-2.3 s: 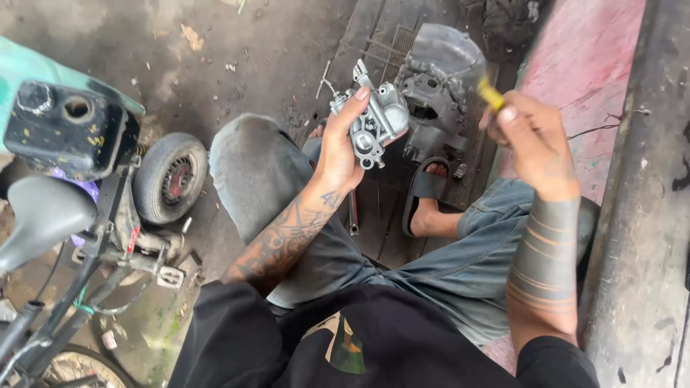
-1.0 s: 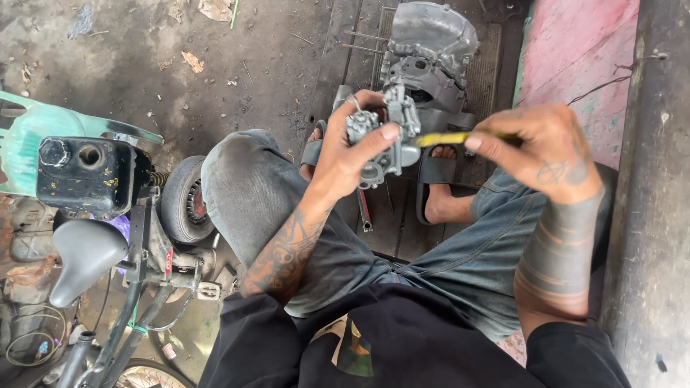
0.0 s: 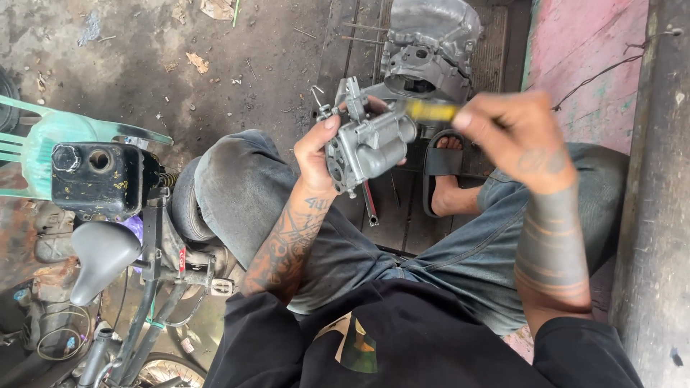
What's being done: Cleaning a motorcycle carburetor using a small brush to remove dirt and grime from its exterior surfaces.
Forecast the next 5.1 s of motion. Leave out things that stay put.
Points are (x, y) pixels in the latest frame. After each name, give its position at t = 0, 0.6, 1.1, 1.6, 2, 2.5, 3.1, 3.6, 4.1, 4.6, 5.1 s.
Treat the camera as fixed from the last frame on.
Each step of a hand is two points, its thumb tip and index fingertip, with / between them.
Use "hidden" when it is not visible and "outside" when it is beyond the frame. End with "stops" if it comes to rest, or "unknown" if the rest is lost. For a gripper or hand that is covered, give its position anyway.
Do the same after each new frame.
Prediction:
silver metal carburetor: (367, 142) (367, 153) (375, 148) (387, 146) (386, 142) (387, 140) (390, 144) (394, 143) (393, 142) stops
small yellow brush: (447, 112) (461, 104) (441, 125) (436, 122) (456, 103) (467, 100) (465, 112) (461, 119) (466, 108) (475, 113) (463, 117)
left hand: (333, 121)/(381, 104) (340, 148)/(382, 119) (378, 139)/(386, 119) (400, 154)/(403, 126) (402, 153)/(392, 122) (403, 154)/(393, 122) (410, 167)/(395, 129) stops
right hand: (457, 121)/(458, 130) (470, 104)/(488, 116) (447, 129)/(448, 126) (447, 122)/(451, 124) (463, 103)/(477, 104) (475, 100)/(486, 97) (472, 112)/(478, 109) (464, 120)/(477, 119) (472, 111)/(482, 111) (482, 120)/(482, 114) (475, 124)/(475, 116)

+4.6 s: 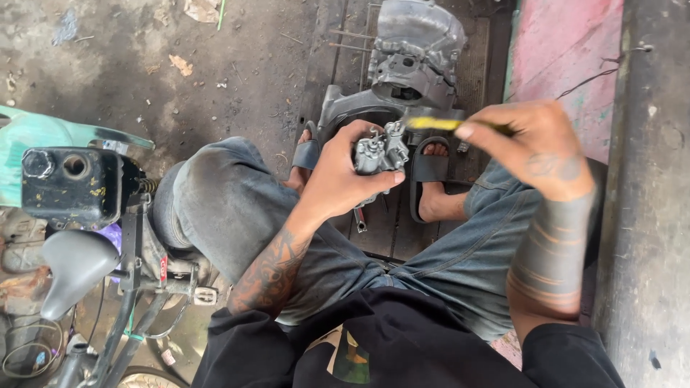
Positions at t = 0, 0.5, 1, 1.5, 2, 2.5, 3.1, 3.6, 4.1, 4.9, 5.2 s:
silver metal carburetor: (379, 153) (382, 149) (387, 144) (381, 133) (376, 136) (371, 133) (376, 135) (372, 136) (371, 134) (359, 125) (372, 140)
small yellow brush: (458, 125) (446, 128) (444, 113) (454, 127) (441, 102) (444, 114) (446, 124) (441, 121) (444, 118) (432, 121) (442, 124)
left hand: (394, 182)/(383, 139) (394, 178)/(384, 141) (392, 168)/(385, 137) (388, 157)/(380, 126) (384, 139)/(386, 123) (366, 146)/(373, 112) (380, 159)/(377, 108) (369, 154)/(370, 110) (365, 148)/(372, 109) (348, 141)/(352, 97) (351, 156)/(379, 105)
right hand: (465, 132)/(465, 125) (459, 135)/(458, 127) (457, 121)/(470, 114) (457, 138)/(463, 129) (446, 108)/(456, 98) (449, 121)/(454, 108) (450, 126)/(454, 118) (447, 123)/(455, 113) (449, 118)/(458, 108) (438, 127)/(442, 117) (446, 133)/(447, 121)

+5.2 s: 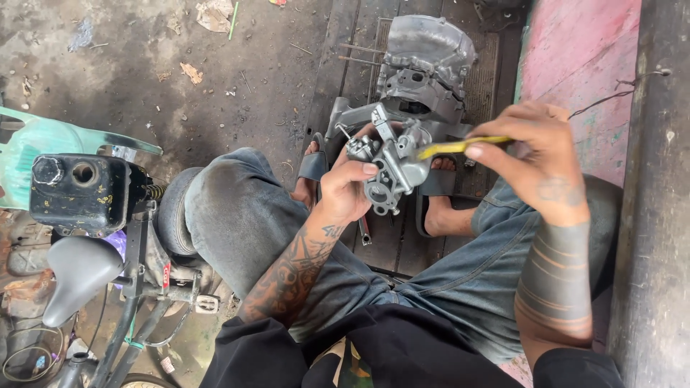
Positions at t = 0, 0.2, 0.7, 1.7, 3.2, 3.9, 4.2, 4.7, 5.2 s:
silver metal carburetor: (389, 160) (394, 167) (387, 165) (407, 185) (386, 170) (388, 168) (389, 163) (385, 146) (382, 150)
small yellow brush: (464, 145) (499, 130) (486, 119) (478, 135) (442, 137) (457, 136) (471, 120) (468, 163) (455, 160)
left hand: (367, 175)/(398, 123) (364, 171)/(410, 127) (351, 163)/(392, 120) (409, 192)/(391, 133) (399, 180)/(358, 128) (397, 185)/(359, 130) (402, 189)/(361, 135) (384, 170)/(391, 176) (382, 172)/(384, 182)
right hand: (468, 155)/(469, 143) (507, 131)/(505, 124) (495, 125)/(499, 120) (478, 140)/(485, 129) (449, 141)/(466, 131) (457, 138)/(474, 127) (474, 113)/(495, 113) (481, 169)/(486, 152) (463, 160)/(477, 150)

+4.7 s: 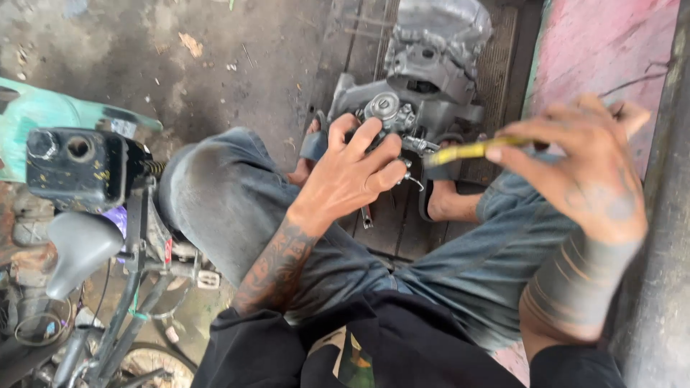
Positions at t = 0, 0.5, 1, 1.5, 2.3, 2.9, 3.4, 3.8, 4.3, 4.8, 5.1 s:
silver metal carburetor: (390, 129) (387, 133) (391, 137) (399, 161) (378, 147) (394, 155) (392, 155) (395, 158) (374, 150) (372, 144) (363, 126)
small yellow brush: (480, 149) (466, 146) (462, 158) (467, 144) (458, 126) (458, 135) (457, 143) (459, 144) (468, 125) (460, 147) (451, 151)
left hand: (389, 155)/(396, 162) (386, 156)/(388, 168) (392, 160)/(394, 173) (398, 179)/(385, 209) (386, 168)/(349, 178) (390, 182)/(365, 183) (390, 177)/(362, 184) (394, 185)/(371, 183) (383, 183)/(318, 148) (364, 172)/(337, 110) (351, 134)/(351, 88)
right hand: (494, 156)/(500, 137) (474, 146)/(491, 135) (478, 158)/(487, 145) (475, 152)/(476, 137) (465, 136)/(475, 110) (470, 139)/(477, 116) (469, 145)/(477, 126) (472, 148)/(479, 130) (476, 134)/(481, 111) (461, 158)/(459, 137) (460, 164)/(465, 134)

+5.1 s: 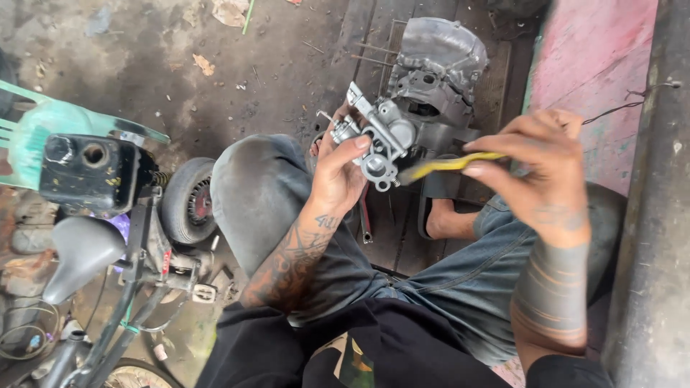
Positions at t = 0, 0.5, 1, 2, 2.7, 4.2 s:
silver metal carburetor: (373, 138) (424, 108) (478, 108) (441, 136) (453, 155) (440, 161)
small yellow brush: (455, 163) (538, 95) (571, 109) (560, 130) (546, 129) (529, 168)
left hand: (361, 144)/(362, 103) (401, 111)/(400, 54) (476, 127)/(454, 67) (411, 107)/(462, 90) (428, 118)/(481, 114) (407, 121)/(473, 110)
right hand: (463, 175)/(468, 147) (548, 109)/(568, 98) (530, 116)/(525, 110) (577, 116)/(558, 136) (575, 105)/(577, 114) (568, 134)/(578, 168)

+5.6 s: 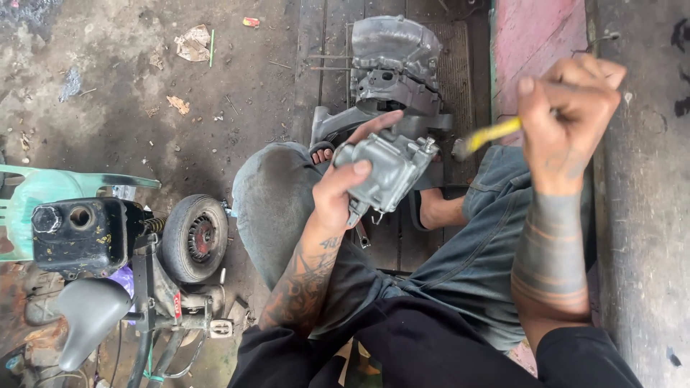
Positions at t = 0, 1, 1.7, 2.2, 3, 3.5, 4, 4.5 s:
silver metal carburetor: (384, 170) (391, 178) (385, 196) (396, 205) (396, 199) (393, 196) (398, 203) (396, 207)
small yellow brush: (502, 129) (481, 111) (497, 140) (481, 157) (483, 151) (477, 152) (488, 154) (481, 151)
left hand: (364, 171)/(396, 114) (403, 219)/(388, 118) (386, 243)/(386, 132) (396, 251)/(402, 147) (401, 243)/(399, 141) (400, 240)/(396, 137) (404, 244)/(405, 144) (398, 249)/(407, 144)
right hand: (523, 84)/(523, 117) (496, 64)/(507, 93) (509, 95)/(511, 122) (476, 119)/(489, 142) (486, 101)/(492, 132) (479, 104)/(488, 134) (483, 113)/(504, 134) (475, 112)/(499, 130)

